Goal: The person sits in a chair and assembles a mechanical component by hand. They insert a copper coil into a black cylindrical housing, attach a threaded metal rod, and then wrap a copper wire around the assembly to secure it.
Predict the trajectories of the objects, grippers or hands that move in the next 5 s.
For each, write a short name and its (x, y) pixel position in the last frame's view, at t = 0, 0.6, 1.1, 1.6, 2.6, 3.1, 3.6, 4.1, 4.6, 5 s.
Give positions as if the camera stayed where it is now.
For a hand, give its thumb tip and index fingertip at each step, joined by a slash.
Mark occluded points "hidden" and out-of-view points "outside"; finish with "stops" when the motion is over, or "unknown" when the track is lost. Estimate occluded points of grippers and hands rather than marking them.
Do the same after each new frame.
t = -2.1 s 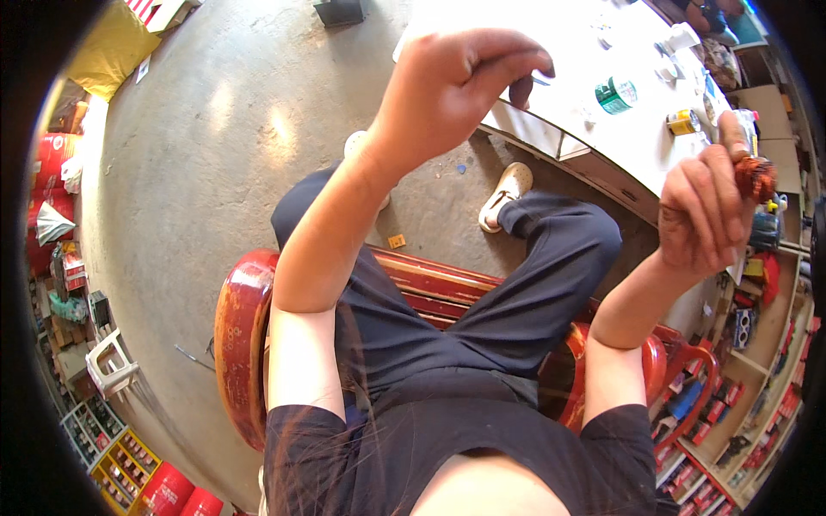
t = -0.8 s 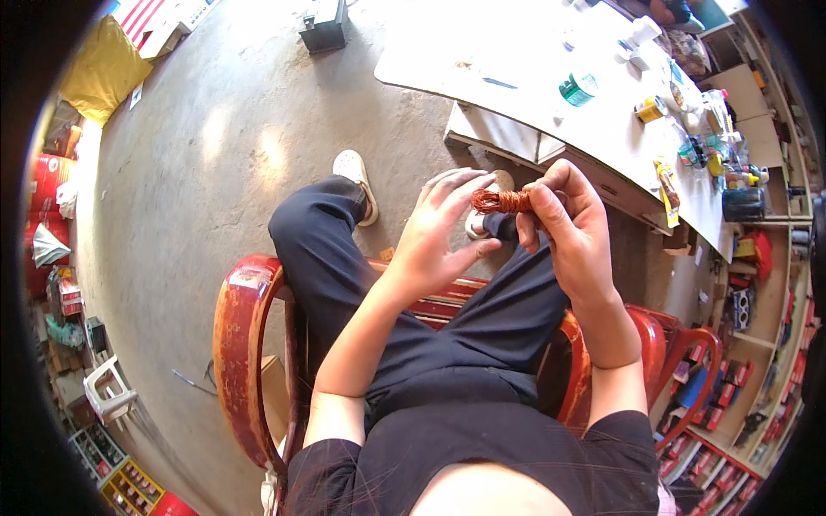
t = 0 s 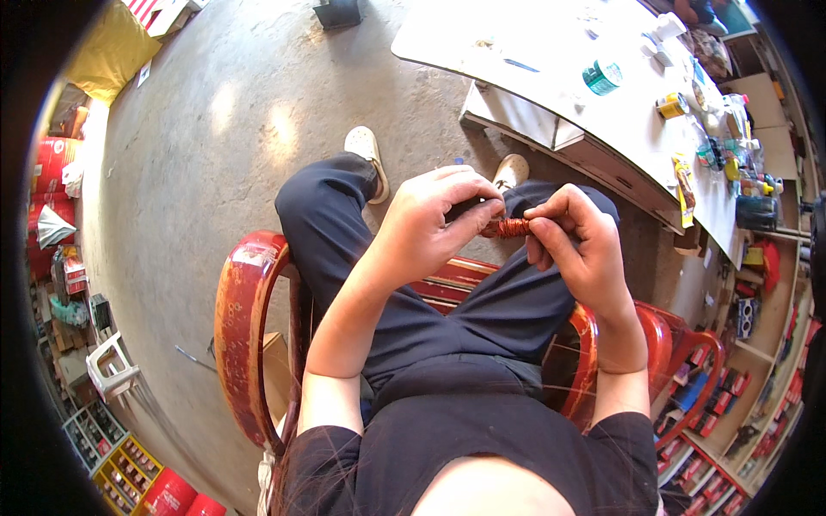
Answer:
copper wire bundle: (511, 228) (523, 243) (523, 206) (517, 253) (520, 251) (525, 218) (510, 261) (533, 206) (523, 205) (518, 237)
left hand: (489, 205)/(489, 201) (512, 233)/(514, 228) (514, 235)/(517, 225) (516, 226)/(520, 225) (514, 216)/(516, 212) (522, 253)/(529, 246) (517, 231)/(518, 225) (516, 243)/(526, 228) (518, 237)/(519, 231) (514, 231)/(520, 227)
right hand: (533, 222)/(534, 223) (556, 217)/(547, 224) (553, 209)/(554, 207) (552, 227)/(555, 231) (545, 230)/(551, 236) (560, 215)/(565, 222) (544, 231)/(548, 237) (570, 198)/(570, 210) (551, 196)/(556, 210) (549, 214)/(544, 226)

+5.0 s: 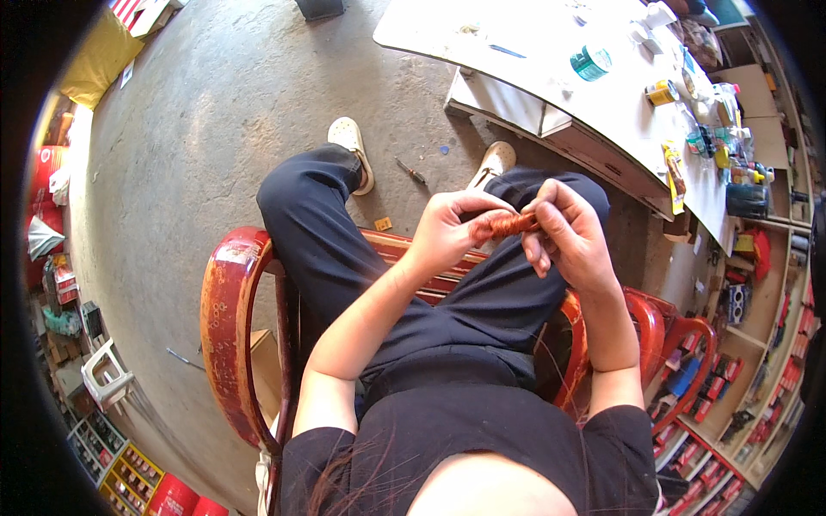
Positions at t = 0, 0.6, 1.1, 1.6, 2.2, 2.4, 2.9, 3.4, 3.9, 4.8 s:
copper wire bundle: (508, 226) (518, 186) (512, 193) (513, 196) (504, 189) (489, 232) (509, 241) (504, 280) (503, 244) (508, 203)
motor armature with threaded shaft: (413, 174) (419, 174) hidden hidden hidden hidden hidden hidden hidden (401, 204)
left hand: (505, 219)/(511, 215) (513, 223)/(518, 214) (498, 208)/(500, 209) (494, 211)/(496, 206) (498, 218)/(500, 214) (490, 218)/(494, 214) (488, 212)/(494, 215) (490, 217)/(497, 218) (487, 209)/(493, 210) (493, 213)/(504, 209)
right hand: (541, 202)/(536, 214) (553, 180)/(554, 191) (528, 187)/(535, 196) (519, 192)/(533, 193) (519, 185)/(527, 190) (514, 208)/(518, 217) (532, 216)/(539, 223) (523, 237)/(531, 242) (520, 213)/(532, 220) (546, 184)/(545, 196)

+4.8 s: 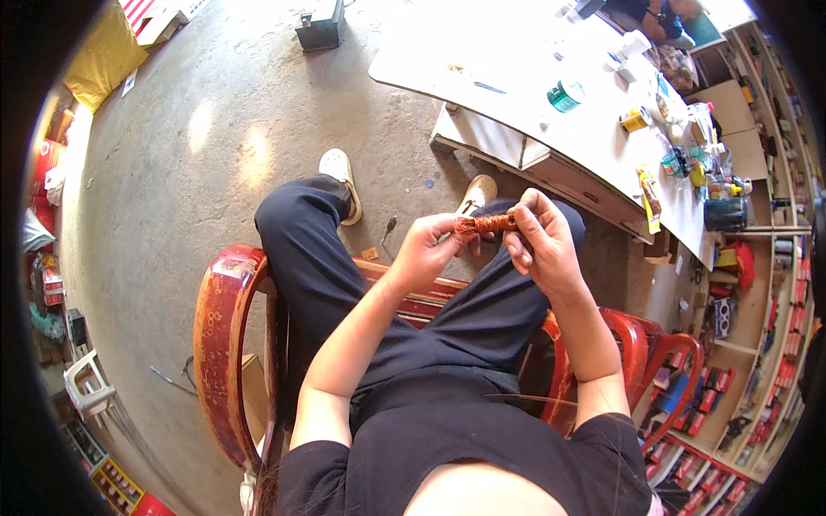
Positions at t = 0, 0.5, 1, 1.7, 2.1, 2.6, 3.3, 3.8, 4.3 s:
copper wire bundle: (487, 224) (481, 228) (475, 262) (500, 184) (499, 189) (489, 197) (482, 283) (475, 253) (484, 278)
motor armature with threaded shaft: (390, 227) hidden hidden hidden hidden (401, 217) hidden hidden (401, 213)
left hand: (473, 235)/(484, 231) (451, 206)/(471, 221) (471, 225)/(470, 235) (474, 225)/(479, 228) (478, 224)/(482, 223) (485, 237)/(489, 237) (479, 227)/(487, 234) stops
right hand: (520, 205)/(520, 217) (517, 216)/(517, 220) (500, 234)/(503, 239) (529, 184)/(528, 193) (517, 195)/(520, 201) (513, 200)/(516, 206) (505, 246)/(511, 251) (497, 227)/(503, 232) (501, 243)/(504, 249)

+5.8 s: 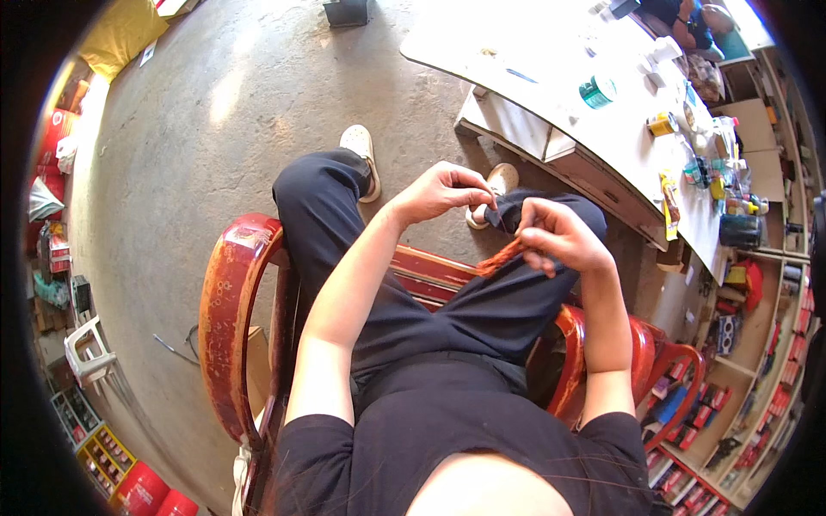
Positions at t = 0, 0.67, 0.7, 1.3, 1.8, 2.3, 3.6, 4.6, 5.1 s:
copper wire bundle: (501, 258) (525, 172) (519, 171) (522, 181) (510, 190) (525, 177) (528, 184) (560, 206) (545, 249)
motor armature with threaded shaft: hidden hidden hidden (427, 200) (465, 222) (499, 217) (515, 218) (510, 220) (490, 209)
left hand: (491, 201)/(496, 204) (492, 212)/(498, 214) (498, 218)/(503, 219) (508, 207)/(516, 204) (495, 190)/(502, 175) (501, 198)/(508, 196) (507, 207)/(515, 207) (496, 207)/(494, 181) (489, 203)/(500, 216)
right hand: (525, 224)/(530, 230) (541, 176)/(541, 183) (543, 173)/(540, 179) (551, 184)/(550, 190) (535, 204)/(536, 193) (542, 194)/(523, 200) (546, 198)/(528, 212) (575, 210)/(544, 227) (562, 248)/(544, 266)

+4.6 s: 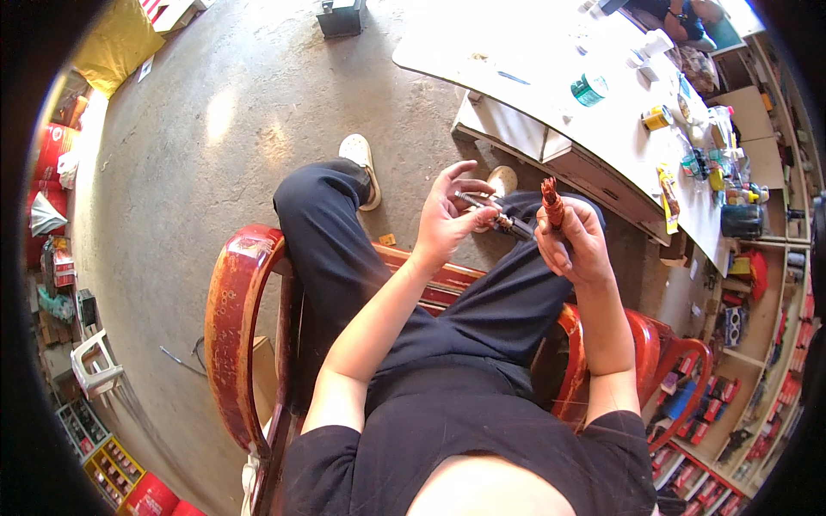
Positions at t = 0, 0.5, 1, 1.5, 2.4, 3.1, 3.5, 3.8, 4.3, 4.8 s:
copper wire bundle: (552, 204) (539, 247) (540, 174) (500, 242) (538, 193) (513, 224) (504, 208) (502, 207) (499, 203) (485, 212)
motor armature with threaded shaft: (505, 221) (484, 211) (483, 215) (462, 174) (500, 201) (486, 204) (479, 206) (481, 213) (489, 226) (474, 228)
left hand: (490, 209)/(487, 183) (483, 205)/(495, 217) (487, 222)/(495, 218) (467, 171)/(479, 175) (487, 210)/(505, 180) (504, 227)/(506, 194) (492, 214)/(496, 200) (471, 206)/(495, 200) (475, 209)/(503, 211) (469, 215)/(485, 210)
right hand: (567, 206)/(537, 226) (556, 245)/(540, 264) (557, 183)/(535, 201) (522, 244)/(516, 254) (557, 196)/(532, 218) (531, 223)/(508, 249) (510, 226)/(503, 193) (517, 214)/(500, 193) (512, 206)/(502, 204) (483, 207)/(477, 225)

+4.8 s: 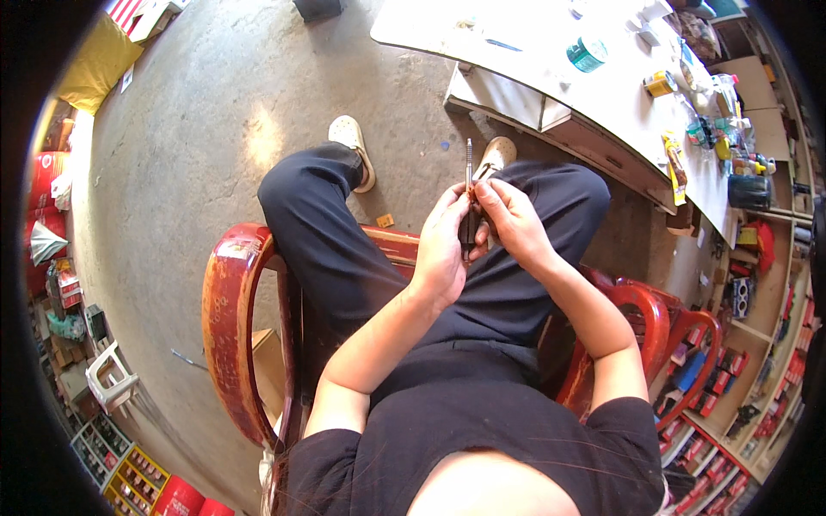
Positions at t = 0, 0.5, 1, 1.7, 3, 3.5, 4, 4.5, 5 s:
copper wire bundle: (480, 191) (483, 197) (469, 197) (452, 197) (446, 47) (431, 69) (431, 50) (454, 39) (447, 35)
motor armature with threaded shaft: (469, 209) (470, 180) (471, 184) (448, 180) (415, 58) (403, 81) (401, 77) (412, 74) (422, 81)
left hand: (463, 196)/(480, 189) (467, 195)/(478, 185) (464, 193)/(480, 192) (447, 177)/(461, 177) (441, 61)/(432, 55) (428, 84)/(422, 75) (412, 82)/(410, 73) (420, 83)/(413, 71) (432, 100)/(415, 72)
right hand: (478, 186)/(472, 205) (467, 194)/(479, 177) (477, 185)/(477, 185) (441, 190)/(454, 184) (464, 37)/(434, 51) (437, 58)/(414, 75) (438, 60)/(430, 60) (461, 53)/(460, 39) (434, 60)/(428, 57)

